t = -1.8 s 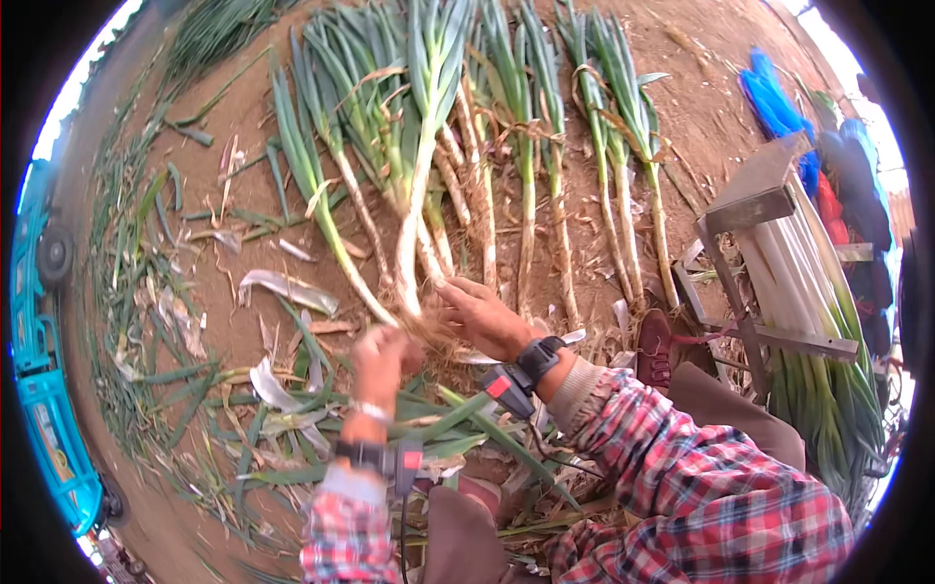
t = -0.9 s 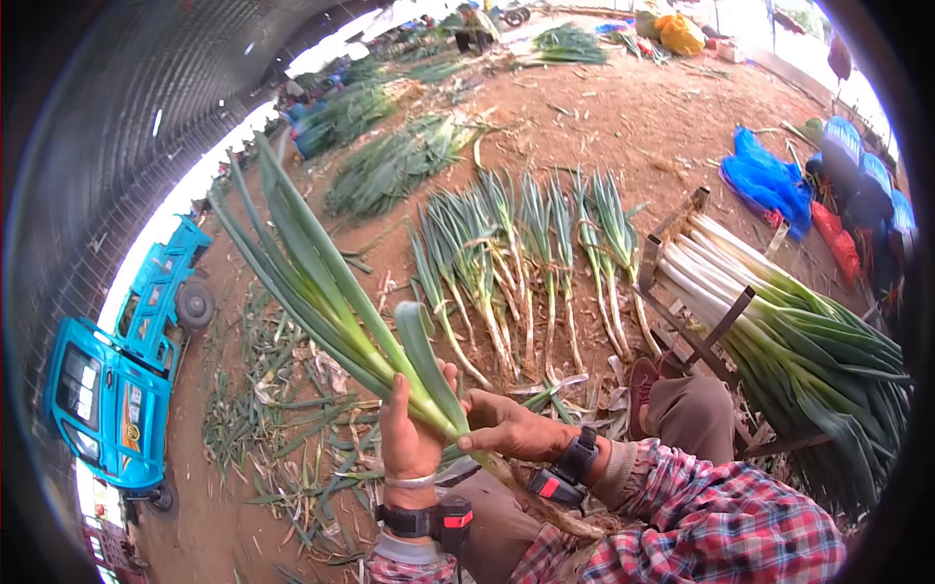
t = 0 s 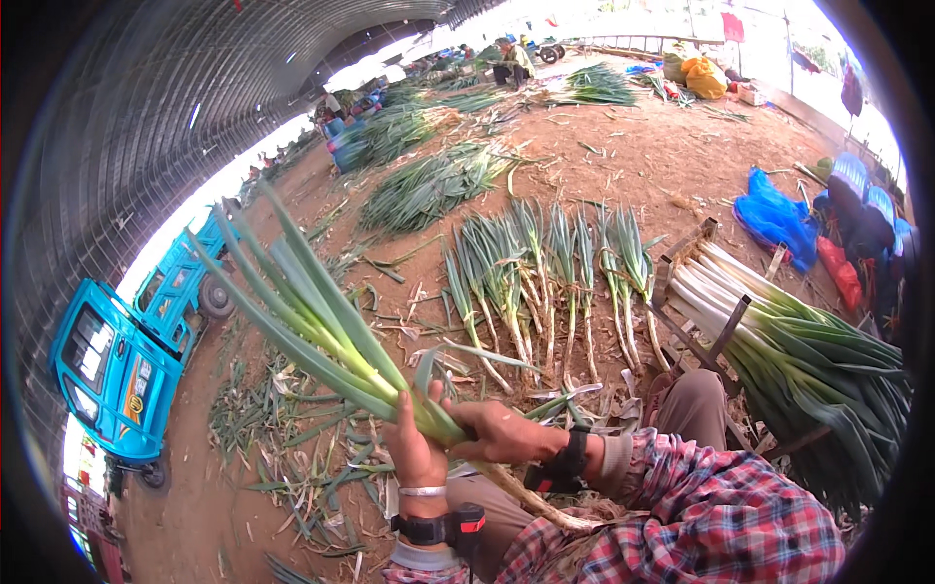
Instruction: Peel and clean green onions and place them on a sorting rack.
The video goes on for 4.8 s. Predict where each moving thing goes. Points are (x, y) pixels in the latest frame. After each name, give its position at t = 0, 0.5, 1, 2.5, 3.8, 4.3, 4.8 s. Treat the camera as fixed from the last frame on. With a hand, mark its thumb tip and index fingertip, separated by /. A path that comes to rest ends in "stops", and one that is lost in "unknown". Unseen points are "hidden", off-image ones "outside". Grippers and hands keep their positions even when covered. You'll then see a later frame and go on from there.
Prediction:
large green onion: (424, 416) (430, 426) (323, 457) (315, 462) (361, 474) (363, 479) (376, 475)
outer onion leaf with sheath: hidden (437, 403) (547, 412) hidden hidden hidden hidden
left hand: (400, 393)/(412, 379) (403, 410)/(411, 393) (295, 427)/(306, 415) (286, 459)/(293, 432) (310, 443)/(311, 429) (305, 450)/(319, 437) (311, 445)/(320, 419)
right hand: (457, 453)/(448, 427) (465, 446)/(452, 435) (565, 435)/(554, 425) (448, 519)/(448, 504) (448, 512)/(457, 503) (462, 490)/(472, 490) (452, 504)/(465, 508)

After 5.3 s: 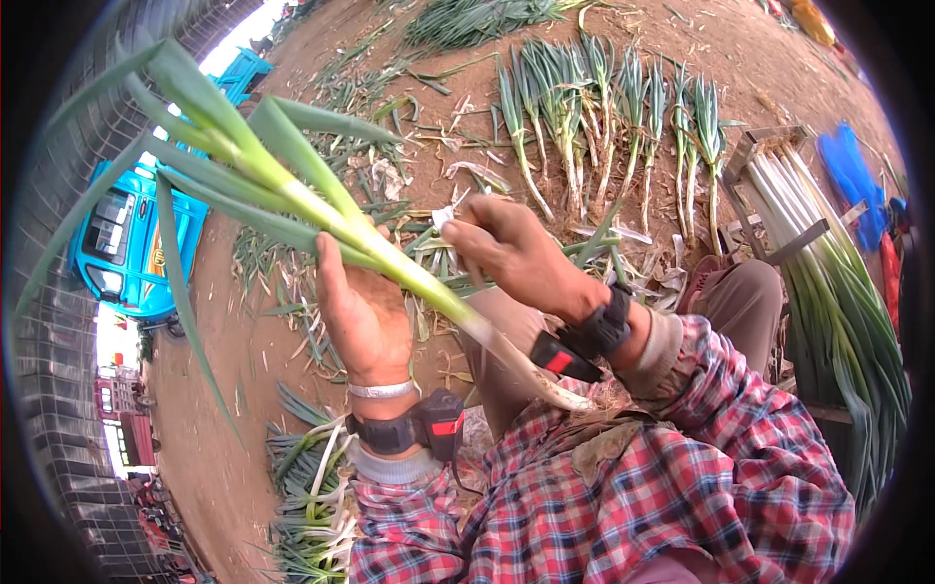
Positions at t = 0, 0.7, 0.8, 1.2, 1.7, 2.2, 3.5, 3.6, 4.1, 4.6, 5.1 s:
large green onion: (383, 254) (358, 274) (360, 275) (372, 279) (371, 288) (373, 315) (361, 310) (343, 276) (458, 217) (486, 181) (432, 224)
long bent green onion leaf: hidden hidden hidden hidden hidden hidden hidden hidden (276, 156) (640, 44) (661, 212)
left hand: (318, 245)/(341, 212) (266, 247)/(288, 223) (268, 249)/(291, 229) (274, 253)/(299, 236) (252, 270)/(297, 248) (240, 312)/(280, 273) (232, 318)/(273, 289) (269, 283)/(311, 254) (446, 198)/(420, 176) (608, 242)/(596, 226) (401, 182)/(418, 179)
right hand: (448, 230)/(463, 252) (518, 367)/(526, 339) (516, 358)/(526, 340) (521, 341)/(533, 335) (548, 316)/(556, 310) (547, 354)/(555, 343) (565, 315)/(557, 297) (499, 321)/(489, 289) (511, 272)/(506, 256) (528, 237)/(528, 217) (469, 266)/(467, 241)

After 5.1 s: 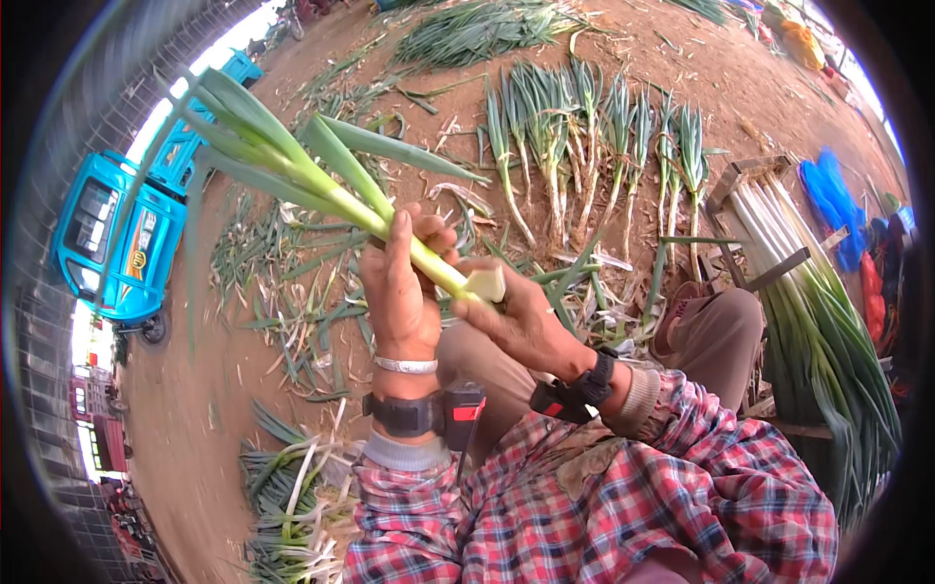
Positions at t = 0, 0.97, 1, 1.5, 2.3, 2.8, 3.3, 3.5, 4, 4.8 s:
large green onion: (424, 260) (392, 282) (394, 283) (382, 281) (288, 295) (287, 311) (290, 320) (298, 315) (294, 361) (326, 356)
left hand: (394, 217)/(410, 213) (314, 247)/(379, 257) (314, 247)/(378, 261) (291, 230)/(335, 241) (167, 266)/(211, 245) (152, 296)/(194, 262) (174, 285)/(194, 278) (216, 283)/(223, 287) (214, 328)/(221, 328) (195, 343)/(207, 299)
right hand: (459, 305)/(458, 278) (427, 308)/(446, 291) (430, 307)/(447, 292) (544, 248)/(526, 265) (487, 367)/(481, 349) (485, 369)/(494, 357) (515, 369)/(514, 348) (516, 360)/(514, 343) (597, 301)/(598, 294) (530, 357)/(529, 348)

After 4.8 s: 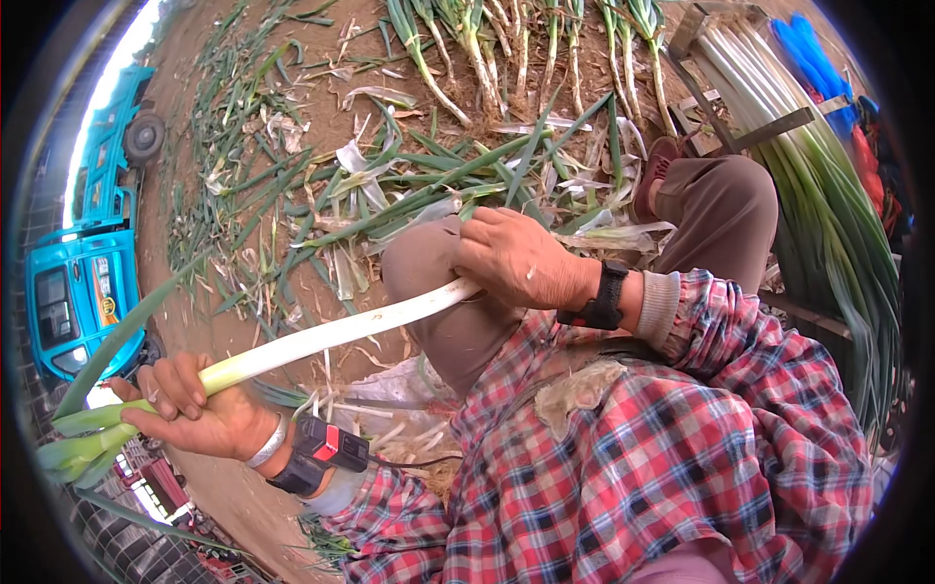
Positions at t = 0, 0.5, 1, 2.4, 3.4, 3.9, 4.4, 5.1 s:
large green onion: (226, 374) (234, 369) (199, 363) (237, 371) (254, 369) (250, 376) (244, 378) (241, 379)
left hand: (127, 418)/(115, 370) (127, 426)/(130, 379) (135, 411)/(144, 383) (158, 391)/(164, 368) (174, 396)/(185, 373) (174, 405)/(182, 382) (167, 412)/(171, 384) (157, 425)/(166, 392)
right hand: (478, 269)/(474, 259) (513, 224)/(519, 220) (468, 242)/(444, 205) (525, 216)/(533, 205) (488, 258)/(485, 238) (484, 268)/(471, 245) (484, 271)/(475, 252) (486, 252)/(475, 239)

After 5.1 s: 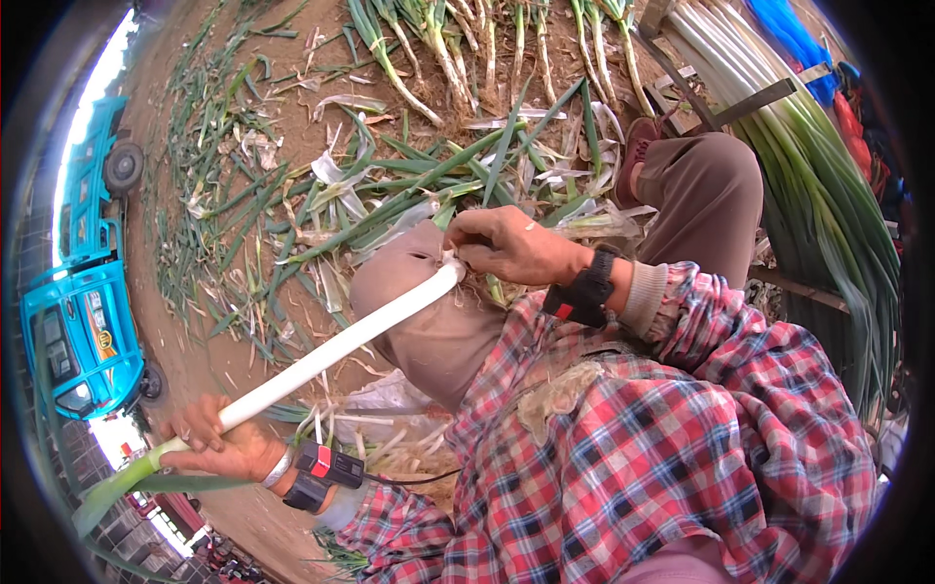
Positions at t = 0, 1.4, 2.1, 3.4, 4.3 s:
large green onion: (234, 413) (237, 417) (234, 435) (258, 405) (267, 414)
left hand: (162, 463)/(166, 431) (148, 480)/(164, 454) (149, 491)/(167, 475) (162, 439)/(183, 439) (167, 479)/(191, 469)
right hand: (463, 259)/(451, 247) (473, 289)/(463, 277) (527, 185)/(532, 183) (429, 254)/(438, 242) (455, 295)/(460, 280)

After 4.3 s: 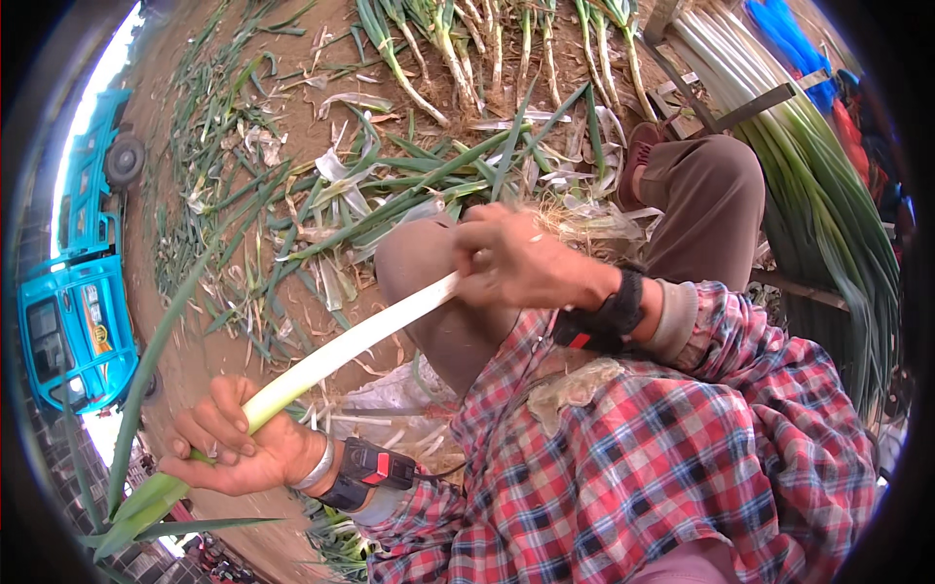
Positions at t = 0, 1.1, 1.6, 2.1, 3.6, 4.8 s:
large green onion: (270, 400) (272, 399) (259, 416) (263, 396) (259, 395) hidden
left hand: (160, 467)/(186, 457) (166, 466)/(189, 458) (161, 484)/(182, 475) (163, 450)/(187, 451) (195, 433)/(215, 433) (780, 71)/(769, 64)
right hand: (465, 285)/(470, 271) (526, 267)/(509, 218) (505, 140)/(509, 117) (405, 318)/(387, 251) (640, 129)/(636, 115) unknown

